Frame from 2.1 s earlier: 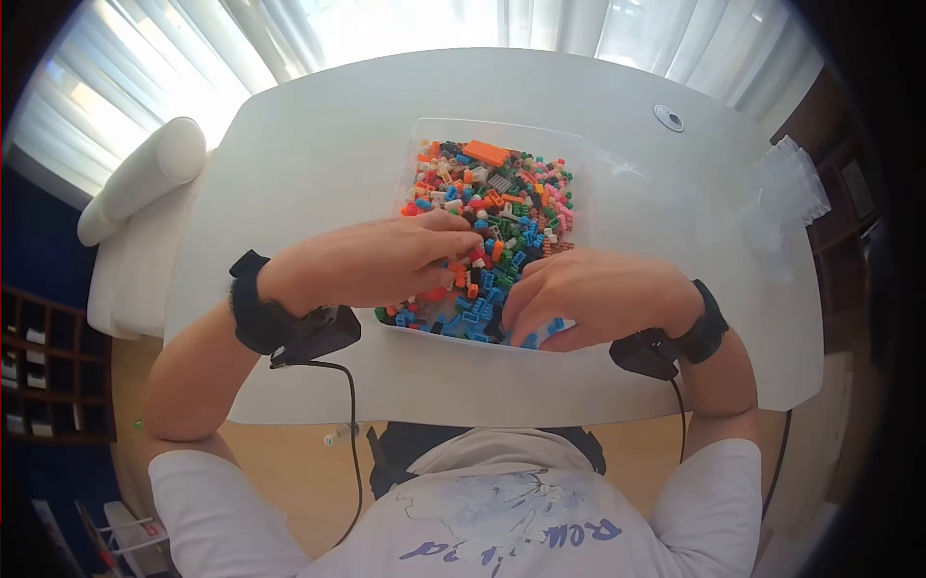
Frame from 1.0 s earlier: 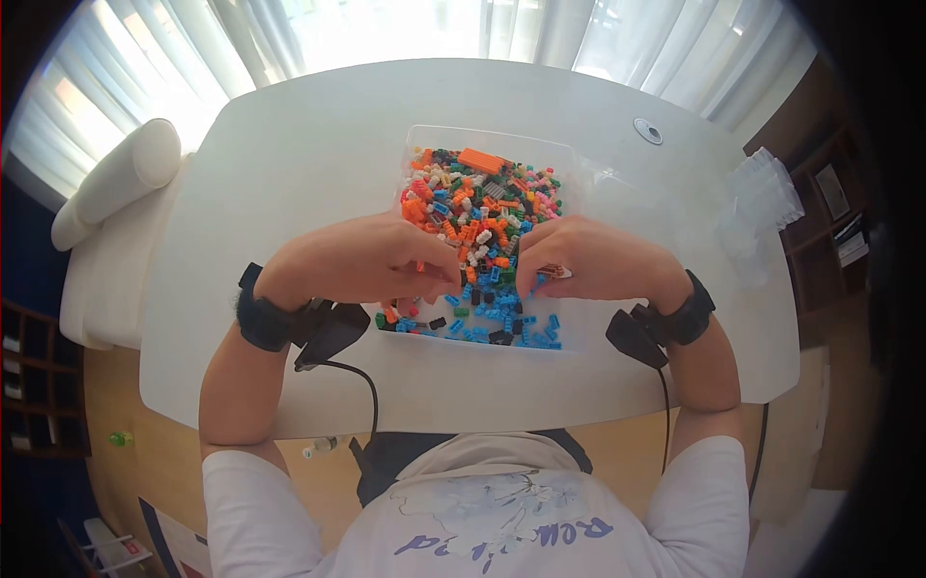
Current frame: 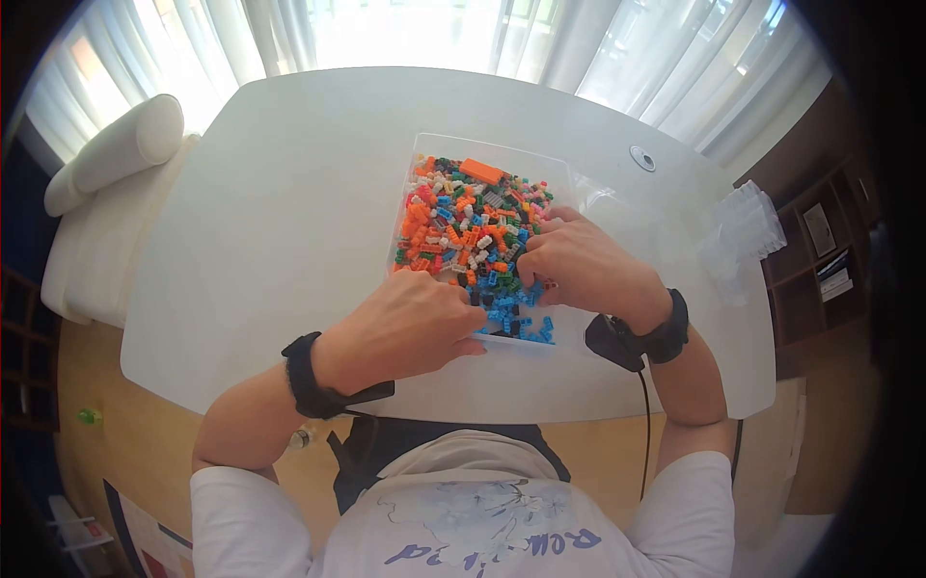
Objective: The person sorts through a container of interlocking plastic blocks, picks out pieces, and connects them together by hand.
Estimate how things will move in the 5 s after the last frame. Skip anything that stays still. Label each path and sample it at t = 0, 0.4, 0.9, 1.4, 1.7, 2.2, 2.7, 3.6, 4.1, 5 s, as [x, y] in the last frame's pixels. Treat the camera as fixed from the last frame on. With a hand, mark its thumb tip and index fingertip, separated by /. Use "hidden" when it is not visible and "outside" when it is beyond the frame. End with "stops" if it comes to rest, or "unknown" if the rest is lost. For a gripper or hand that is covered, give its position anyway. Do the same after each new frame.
blue block stack: hidden hidden hidden hidden hidden hidden hidden [509, 270] [497, 262] [496, 238]
left hand: [478, 353]/[457, 329] [508, 361]/[497, 332] [494, 264]/[489, 260] [512, 283]/[520, 255] [489, 260]/[484, 244] [479, 287]/[479, 275] [486, 287]/[489, 273] [498, 285]/[502, 269] [497, 274]/[490, 262] [486, 253]/[481, 239]
right hand: [551, 304]/[544, 290] [564, 301]/[558, 291] [561, 275]/[546, 262] [533, 266]/[524, 249] [522, 266]/[524, 256] [554, 305]/[550, 292] [550, 289]/[549, 280] [531, 280]/[535, 276] [560, 296]/[562, 289] [520, 243]/[513, 227]

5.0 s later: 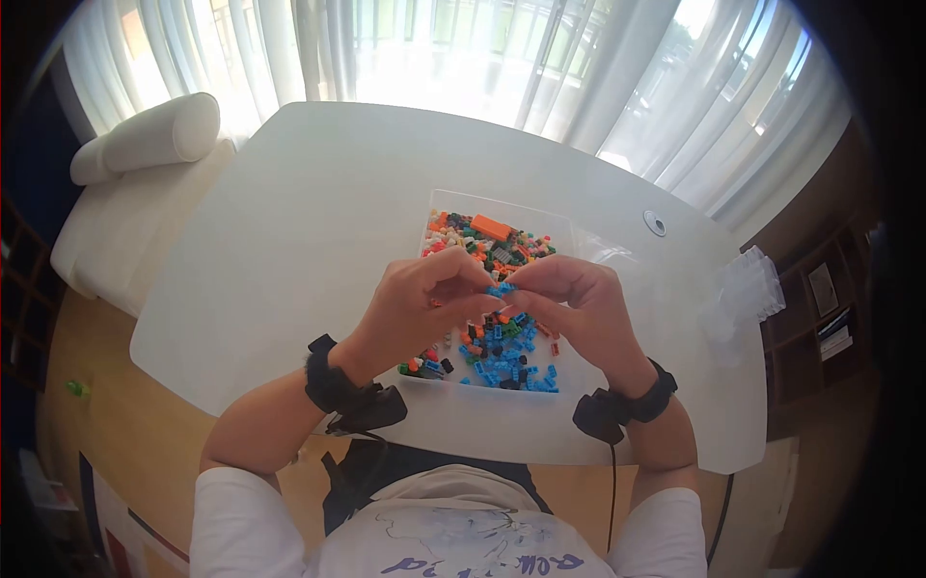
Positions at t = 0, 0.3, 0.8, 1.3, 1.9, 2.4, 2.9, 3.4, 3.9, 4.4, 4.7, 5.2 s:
clear plastic container of blocks: [489, 295] [489, 295] [489, 295] [489, 295] [489, 295] [489, 295] [489, 295] [489, 295] [489, 295] [497, 290] [507, 302] [504, 294]
flat orange brick separator: [492, 228] [492, 228] [492, 228] [492, 228] [492, 228] [492, 228] [492, 228] [490, 227] [501, 221] [630, 264] [599, 239] [585, 207]
blue block stack: [496, 292] [496, 298] [495, 303] [496, 308] [499, 322] [490, 343] [438, 239] [450, 260] hidden hidden hidden hidden
left hand: [486, 305]/[483, 292] [491, 314]/[480, 298] [490, 319]/[476, 304] [492, 318]/[482, 280] [501, 340]/[491, 307] [496, 362]/[492, 326] [432, 230]/[430, 226] [441, 260]/[438, 252] [467, 300]/[458, 283] [482, 286]/[461, 280] [510, 332]/[489, 323] [526, 374]/[510, 356]
right hand: [517, 299]/[513, 283] [520, 308]/[517, 285] [514, 319]/[513, 299] [523, 319]/[514, 304] [525, 328]/[509, 315] [516, 341]/[493, 334] [543, 296]/[529, 268] [503, 241]/[504, 224] [519, 234]/[521, 218] [642, 277]/[646, 273] [611, 251]/[615, 242] [603, 237]/[602, 227]

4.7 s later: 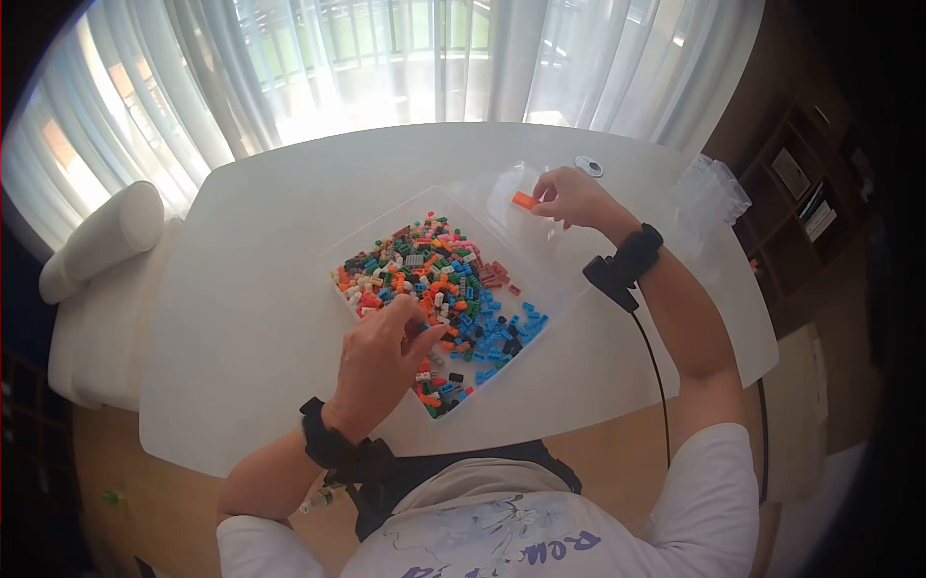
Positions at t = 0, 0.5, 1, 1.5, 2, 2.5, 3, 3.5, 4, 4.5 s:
clear plastic container of blocks: [438, 298] [428, 293] [421, 282] [411, 281] stops
flat orange brick separator: [528, 202] [494, 179] [503, 179] stops
blue block stack: hidden hidden hidden [396, 293] [421, 302] [421, 306] [418, 303] [422, 307] [415, 309] [404, 289]
left hand: [442, 328]/[418, 325] [471, 363]/[447, 351] [409, 306]/[397, 301] [406, 303]/[391, 287] [427, 317]/[416, 297] [423, 319]/[404, 298] [423, 320]/[399, 299] [425, 325]/[413, 298] [422, 324]/[408, 303] [409, 305]/[396, 283]
right hand: [540, 211]/[543, 201] [509, 203]/[508, 193] [509, 329]/[507, 327] [481, 312]/[470, 306] [442, 283]/[440, 272] [439, 297]/[428, 278] [436, 300]/[420, 288] [442, 296]/[427, 288] [443, 293]/[423, 293] [483, 309]/[475, 304]

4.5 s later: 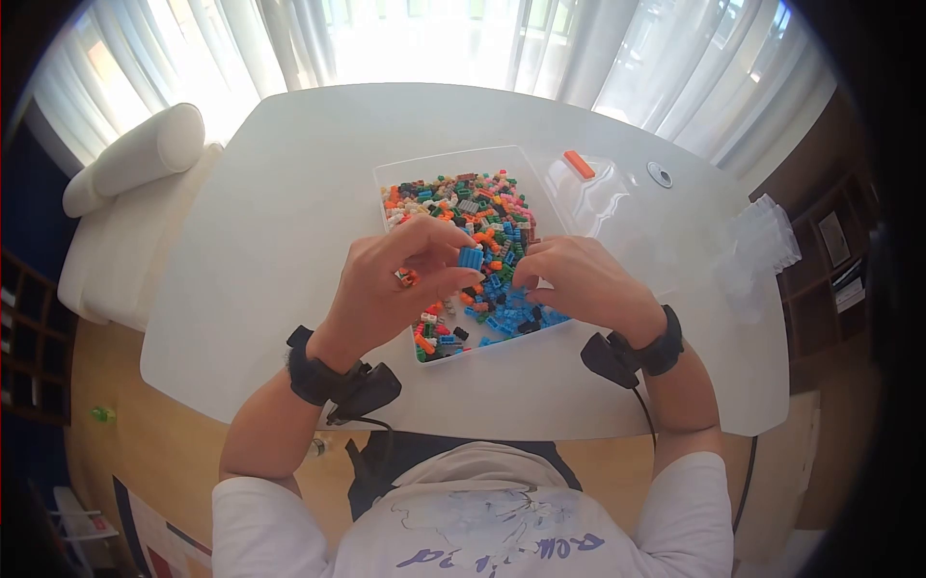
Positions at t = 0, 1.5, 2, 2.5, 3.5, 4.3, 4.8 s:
blue block stack: [470, 259] [488, 291] [486, 288] [488, 293] [483, 281] stops
left hand: [472, 278]/[462, 251] [493, 311]/[483, 283] [489, 307]/[483, 280] [490, 316]/[484, 278] [484, 303]/[475, 271] [480, 302]/[470, 270] [480, 311]/[471, 277]
right hand: [537, 296]/[530, 289] [505, 288]/[507, 282] [499, 284]/[494, 269] [506, 280]/[485, 271] [503, 271]/[490, 256] [513, 261]/[489, 251] [504, 270]/[490, 259]

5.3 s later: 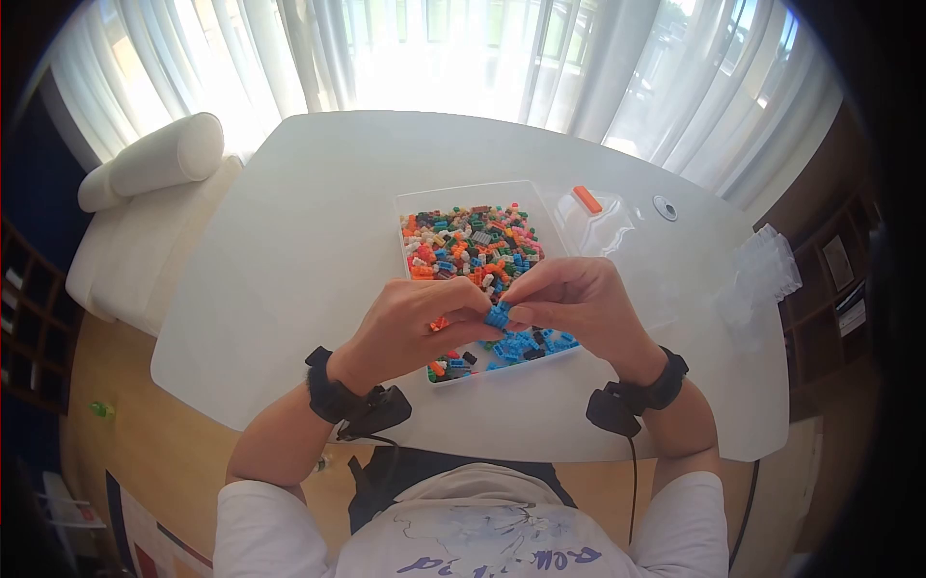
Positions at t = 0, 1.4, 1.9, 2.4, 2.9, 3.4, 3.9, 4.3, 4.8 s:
blue block stack: [498, 316] [498, 309] [497, 308] [493, 305] [483, 278] [479, 275] [481, 280] [490, 293] [490, 295]
small blue block: hidden hidden hidden hidden hidden hidden [543, 299] [509, 271] [497, 276]
left hand: [494, 341]/[486, 316] [502, 329]/[494, 290] [498, 331]/[497, 294] [493, 332]/[493, 295] [477, 298]/[477, 268] [476, 292]/[477, 264] [481, 299]/[481, 269] [493, 315]/[488, 286] [494, 318]/[476, 285]
right hand: [518, 312]/[511, 294] [517, 304]/[504, 287] [515, 305]/[504, 287] [513, 308]/[501, 290] [549, 313]/[549, 304] [569, 325]/[573, 320] [554, 309]/[550, 300] [520, 268]/[509, 261] [510, 276]/[500, 267]

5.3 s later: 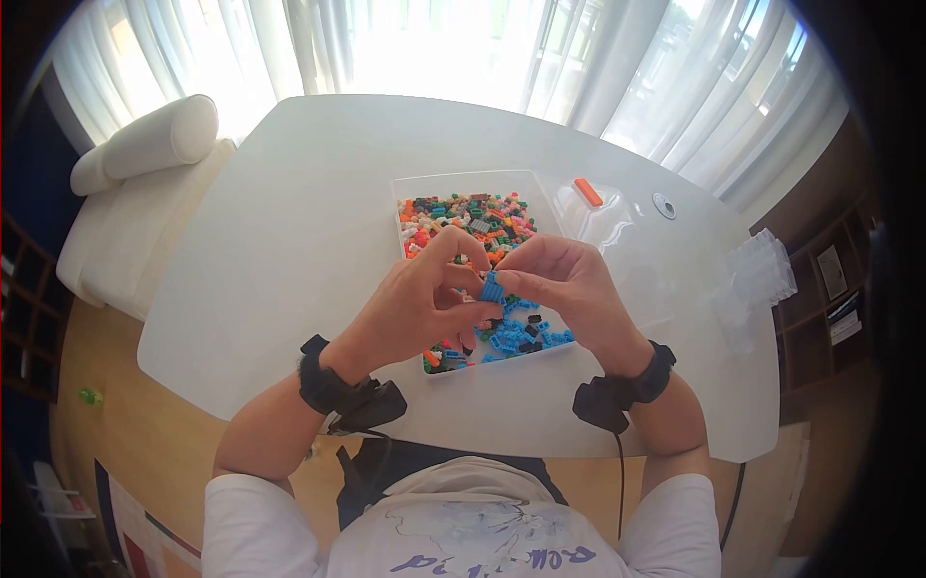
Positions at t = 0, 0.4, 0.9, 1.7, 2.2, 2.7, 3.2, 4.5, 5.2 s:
blue block stack: [492, 289] [490, 288] [489, 294] [489, 296] [492, 303] [494, 293] [483, 267] [497, 304] [495, 296]
left hand: [490, 309]/[477, 269] [488, 309]/[480, 267] [490, 315]/[494, 264] [490, 319]/[486, 279] [497, 319]/[490, 286] [493, 312]/[488, 277] [482, 281]/[482, 245] [489, 328]/[499, 294] [486, 320]/[486, 282]
right hand: [506, 277]/[502, 268] [505, 283]/[503, 272] [503, 286]/[503, 280] [509, 283]/[500, 274] [511, 292]/[501, 285] [513, 283]/[501, 274] [529, 299]/[531, 283] [513, 279]/[509, 273] [520, 278]/[506, 265]

